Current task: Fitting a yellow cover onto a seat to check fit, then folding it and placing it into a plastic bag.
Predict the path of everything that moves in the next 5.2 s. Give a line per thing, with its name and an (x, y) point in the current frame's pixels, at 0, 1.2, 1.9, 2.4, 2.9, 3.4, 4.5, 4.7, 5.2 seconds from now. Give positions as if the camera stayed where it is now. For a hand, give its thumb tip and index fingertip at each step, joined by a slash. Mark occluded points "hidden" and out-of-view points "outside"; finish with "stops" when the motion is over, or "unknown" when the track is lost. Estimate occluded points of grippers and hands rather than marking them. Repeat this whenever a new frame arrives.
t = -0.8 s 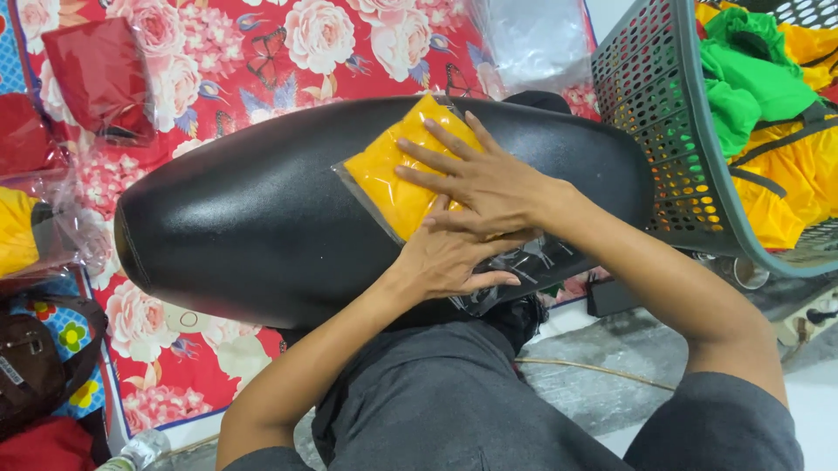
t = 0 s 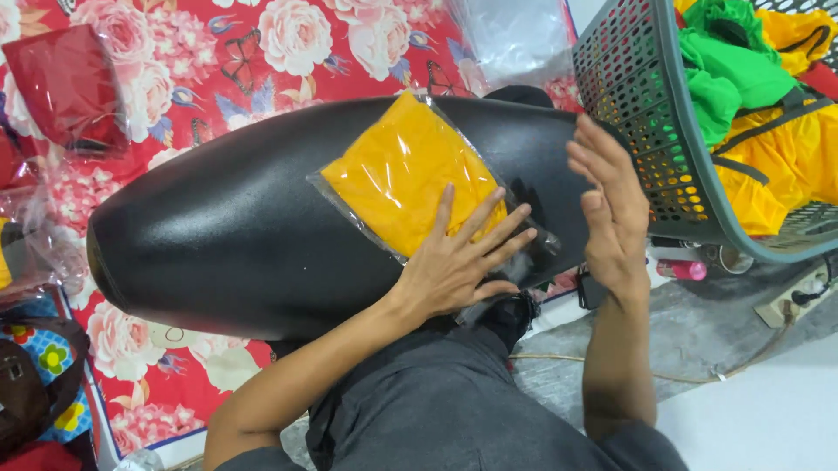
yellow cover in clear plastic bag: (412, 177) (415, 184) (430, 190) (278, 182) outside outside outside outside (14, 25)
left hand: (523, 291)/(542, 230) (439, 274)/(432, 281) (454, 262)/(431, 230) (276, 244)/(260, 213) outside outside outside outside outside
right hand: (593, 190)/(568, 139) (489, 222)/(505, 226) (504, 220)/(521, 224) (537, 204)/(503, 198) (522, 112)/(544, 116) (461, 88)/(481, 74) outside outside outside

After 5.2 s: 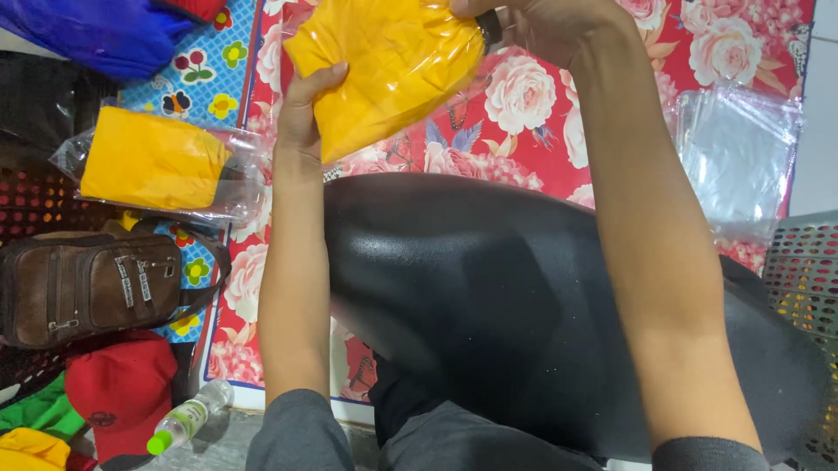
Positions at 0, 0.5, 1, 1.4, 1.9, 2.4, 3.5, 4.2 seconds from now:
yellow cover in clear plastic bag: (386, 65) (305, 35) (297, 39) (310, 64) (314, 69) stops
left hand: (341, 64)/(352, 37) (273, 44)/(275, 21) (282, 50)/(268, 49) (296, 73)/(276, 81) (278, 100)/(277, 103) (293, 71)/(237, 76) (565, 216)/(541, 195) (537, 198)/(516, 176)
right hand: outside (502, 14)/(480, 40) (588, 221)/(593, 205) (584, 231)/(587, 205) (578, 238)/(582, 211) (580, 237)/(580, 215) outside outside

